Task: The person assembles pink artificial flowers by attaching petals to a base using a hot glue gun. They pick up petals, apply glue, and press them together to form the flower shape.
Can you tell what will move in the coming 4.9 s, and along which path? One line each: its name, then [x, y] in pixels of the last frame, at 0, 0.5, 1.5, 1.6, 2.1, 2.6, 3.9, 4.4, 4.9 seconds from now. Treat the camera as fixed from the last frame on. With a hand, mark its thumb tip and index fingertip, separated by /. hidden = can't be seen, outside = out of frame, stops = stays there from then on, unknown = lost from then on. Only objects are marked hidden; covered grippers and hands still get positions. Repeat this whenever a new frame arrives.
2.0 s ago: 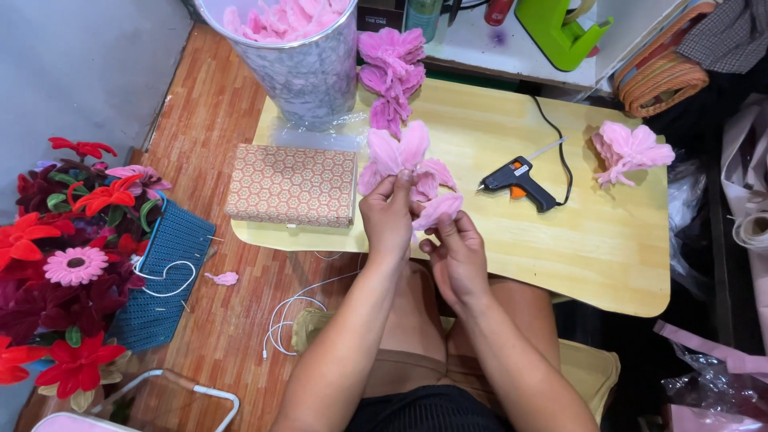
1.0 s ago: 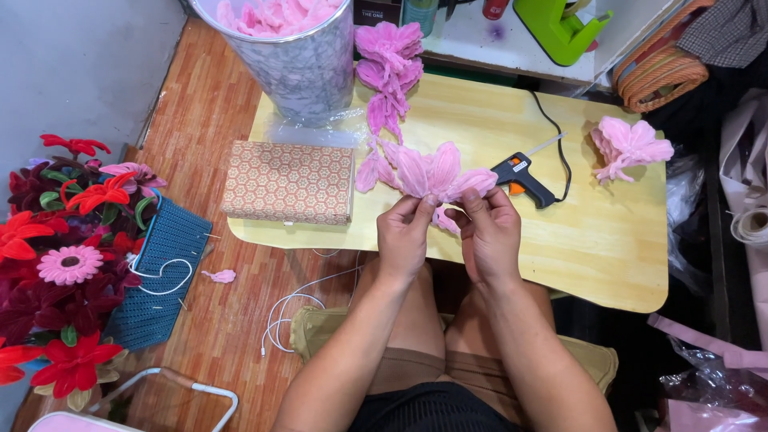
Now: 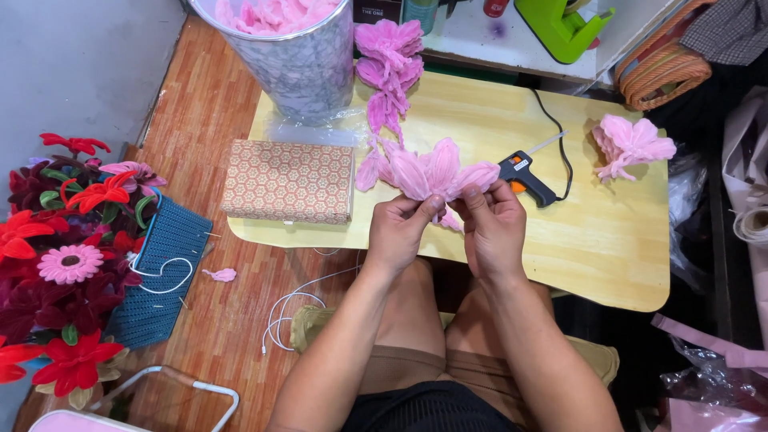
pink three-petal flower piece: [439, 174] [442, 172] [588, 190] [612, 190] [620, 212] [621, 211] [614, 211] stops
pink chenille petal: hidden hidden [445, 215] [445, 215] [445, 215] [445, 215] [438, 219] [428, 223] [429, 225]
left hand: [441, 199]/[442, 202] [444, 201]/[447, 201] [585, 215]/[578, 231] [607, 212]/[599, 230] [624, 232]/[622, 237] [634, 248]/[590, 230] [446, 227]/[429, 194] [442, 223]/[441, 204] [431, 215]/[436, 196]
right hand: [469, 183]/[472, 181] [468, 181]/[474, 177] [588, 211]/[584, 212] [608, 210]/[604, 211] [623, 229]/[617, 234] [619, 231]/[616, 236] [455, 238]/[450, 228] [434, 236]/[429, 243] [439, 237]/[433, 252]

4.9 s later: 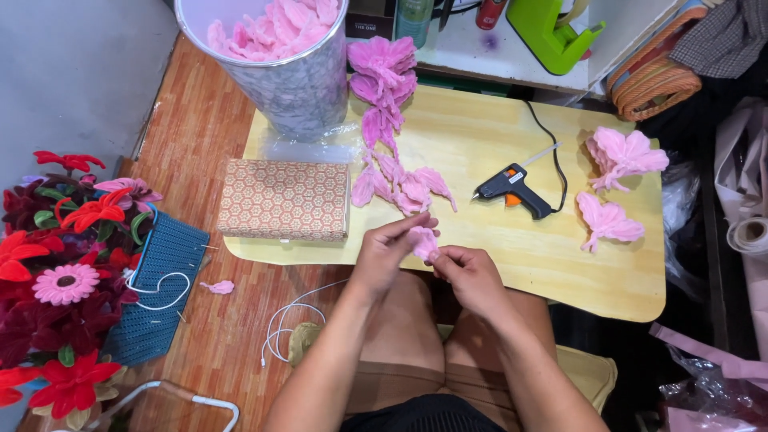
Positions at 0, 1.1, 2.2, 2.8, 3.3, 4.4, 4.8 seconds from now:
black hot glue gun: [510, 184] [510, 184] [510, 184] [510, 184] [510, 184] [513, 184] [504, 208]
pink chenille petal: [424, 242] [422, 245] [426, 249] [471, 225] [432, 254] [413, 203] [437, 204]
left hand: [425, 233]/[429, 213] [416, 240]/[420, 218] [419, 257]/[413, 229] [409, 240]/[406, 224] [424, 245]/[424, 238] [412, 234]/[412, 227] [437, 230]/[443, 228]
right hand: [434, 254]/[428, 268] [433, 255]/[428, 269] [436, 265]/[431, 263] [473, 249]/[472, 241] [434, 269]/[436, 257] [511, 213]/[521, 192] [486, 225]/[506, 211]

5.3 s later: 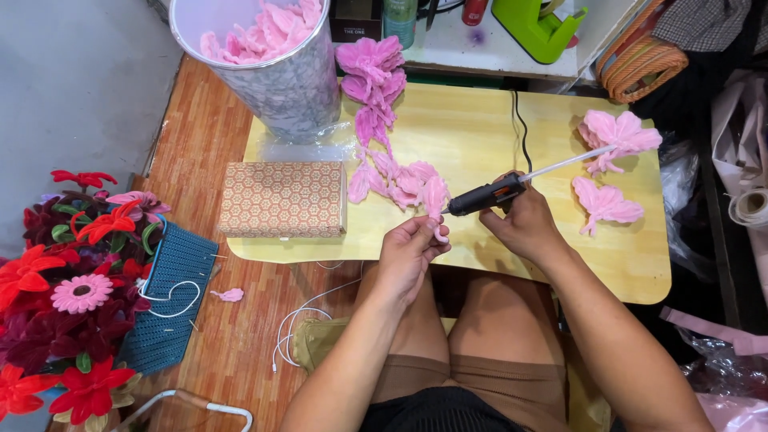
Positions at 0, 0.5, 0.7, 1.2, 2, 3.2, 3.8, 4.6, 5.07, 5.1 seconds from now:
black hot glue gun: [490, 196] [491, 191] [491, 190] [494, 172] [502, 168] stops
pink chenille petal: [434, 198] [431, 199] [431, 199] [415, 198] [363, 196] [370, 163] [412, 186] [430, 200] stops
pink chenille petal: [408, 187] [408, 187] [408, 187] [407, 185] [406, 183] [402, 255] [462, 201] stops
left hand: [434, 221]/[441, 220] [431, 222]/[438, 221] [430, 223]/[437, 221] [422, 222]/[425, 218] [376, 221]/[376, 216] [380, 186]/[375, 183] [415, 215]/[417, 211] [437, 227]/[438, 218] stops
right hand: [482, 210]/[495, 194] [485, 204]/[499, 188] [487, 204]/[502, 190] [489, 193]/[512, 175] [431, 176]/[429, 164] [410, 269]/[408, 256] [456, 220]/[462, 212] [449, 215]/[454, 211] [444, 215]/[448, 213] [443, 215]/[447, 213]

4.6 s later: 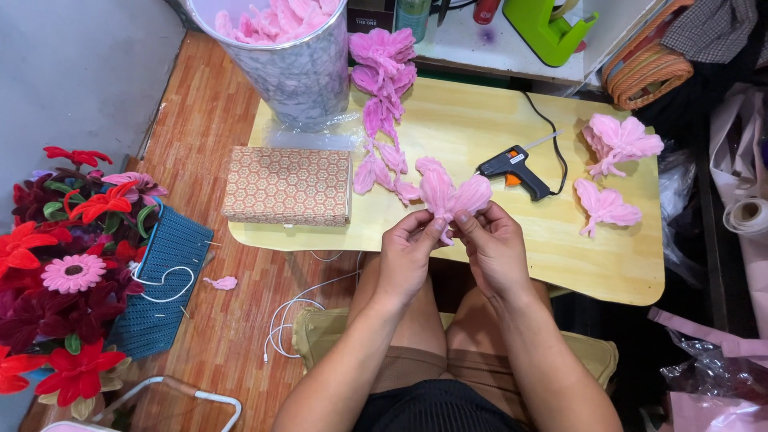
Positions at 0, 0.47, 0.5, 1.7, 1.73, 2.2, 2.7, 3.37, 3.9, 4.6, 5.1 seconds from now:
pink chenille petal: [438, 194] [435, 196] [435, 195] [404, 183] [404, 181] [431, 195] [436, 200] [443, 202] [450, 203] [438, 197] [450, 199]
pink chenille petal: [472, 196] [468, 195] [468, 195] [432, 184] [432, 183] [463, 198] [464, 210] [470, 224] [476, 221] [466, 205] [481, 208]
left hand: [444, 221]/[445, 212] [445, 222]/[449, 216] [444, 222]/[449, 216] [414, 209]/[423, 213] [416, 209]/[425, 214] [438, 222]/[444, 230] [437, 226]/[442, 243] [440, 232]/[449, 236] [450, 232]/[457, 239] [440, 225]/[447, 237] [452, 226]/[454, 240]
right hand: [457, 210]/[461, 206] [452, 210]/[455, 207] [451, 210]/[454, 207] [574, 185]/[573, 189] [560, 189]/[547, 192] [461, 207]/[480, 180] [481, 205]/[481, 180] [505, 222]/[489, 203] [513, 202]/[494, 201] [466, 213]/[466, 210] [474, 216]/[475, 207]

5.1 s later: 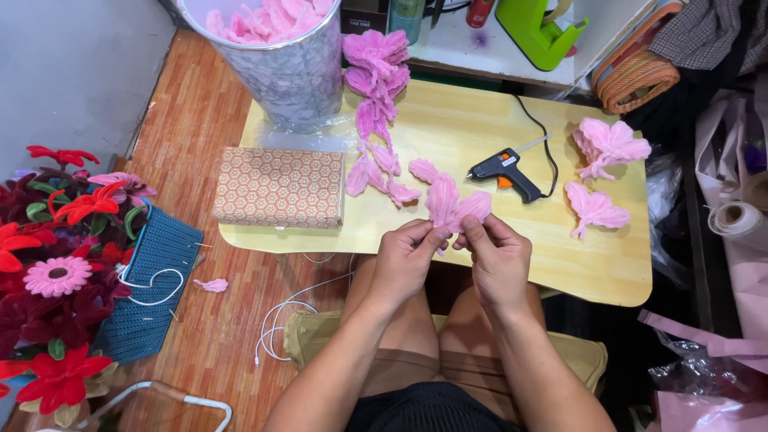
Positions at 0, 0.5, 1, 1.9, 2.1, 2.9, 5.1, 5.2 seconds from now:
pink chenille petal: [443, 200] [526, 204] [585, 207] [463, 175] [409, 172] [428, 166] [215, 157] [234, 162]
pink chenille petal: [473, 210] [550, 219] [615, 217] [487, 179] [433, 168] [449, 160] [240, 137] [264, 145]
left hand: [444, 228]/[447, 242] [527, 229]/[527, 247] [596, 225]/[597, 232] [474, 199]/[479, 201] [426, 193]/[429, 192] [441, 180]/[446, 183] [245, 175]/[255, 174] [260, 177]/[267, 177]
right hand: [466, 218]/[467, 209] [538, 228]/[539, 220] [607, 223]/[620, 231] [528, 192]/[549, 176] [512, 195]/[526, 166] [493, 192]/[506, 182] [627, 156]/[630, 149] [495, 194]/[502, 190]

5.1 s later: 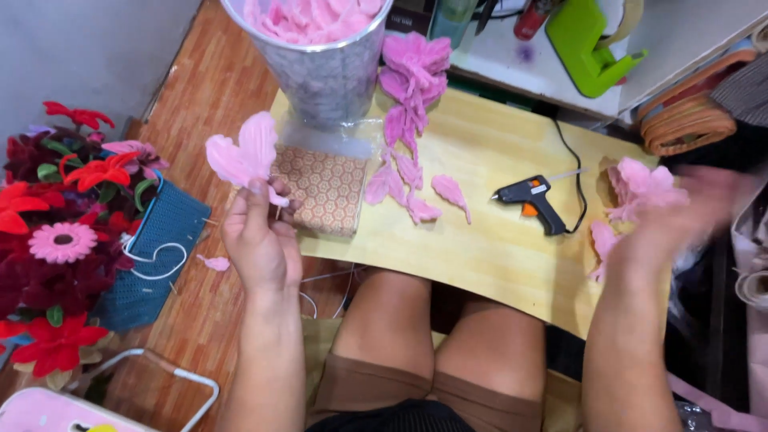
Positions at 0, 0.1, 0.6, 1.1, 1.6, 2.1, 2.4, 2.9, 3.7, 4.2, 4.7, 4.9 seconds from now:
pink chenille petal: [228, 161] [247, 167] [288, 185] [331, 142] [377, 150] [381, 156] [359, 168] [372, 164] [383, 160] [376, 161] [369, 159] [382, 165]
pink chenille petal: [257, 143] [281, 153] [321, 175] [365, 127] [409, 138] [413, 147] [390, 154] [402, 153] [414, 154] [405, 149] [401, 142] [413, 145]
pink chenille petal: [378, 185] [378, 185] [402, 194] [433, 206] [427, 239] [423, 242] [454, 226] [429, 230] [434, 233] [427, 227] [438, 223] [446, 225]
left hand: [258, 183]/[268, 183] [272, 186]/[280, 186] [314, 207]/[321, 218] [355, 170]/[366, 174] [401, 171]/[409, 185] [404, 177]/[409, 191] [390, 186]/[397, 193] [394, 186]/[389, 194] [402, 187]/[398, 194] [396, 186]/[391, 192] [397, 178]/[389, 188] [404, 181]/[395, 190]
right hand: [660, 213]/[664, 206] [512, 227]/[519, 223] [376, 201]/[367, 195] [435, 207]/[432, 191] [424, 242]/[437, 229] [413, 252]/[417, 229] [456, 227]/[474, 206] [448, 243]/[456, 219] [453, 247]/[455, 234] [446, 244]/[451, 239] [440, 252]/[471, 210] [430, 237]/[437, 229]

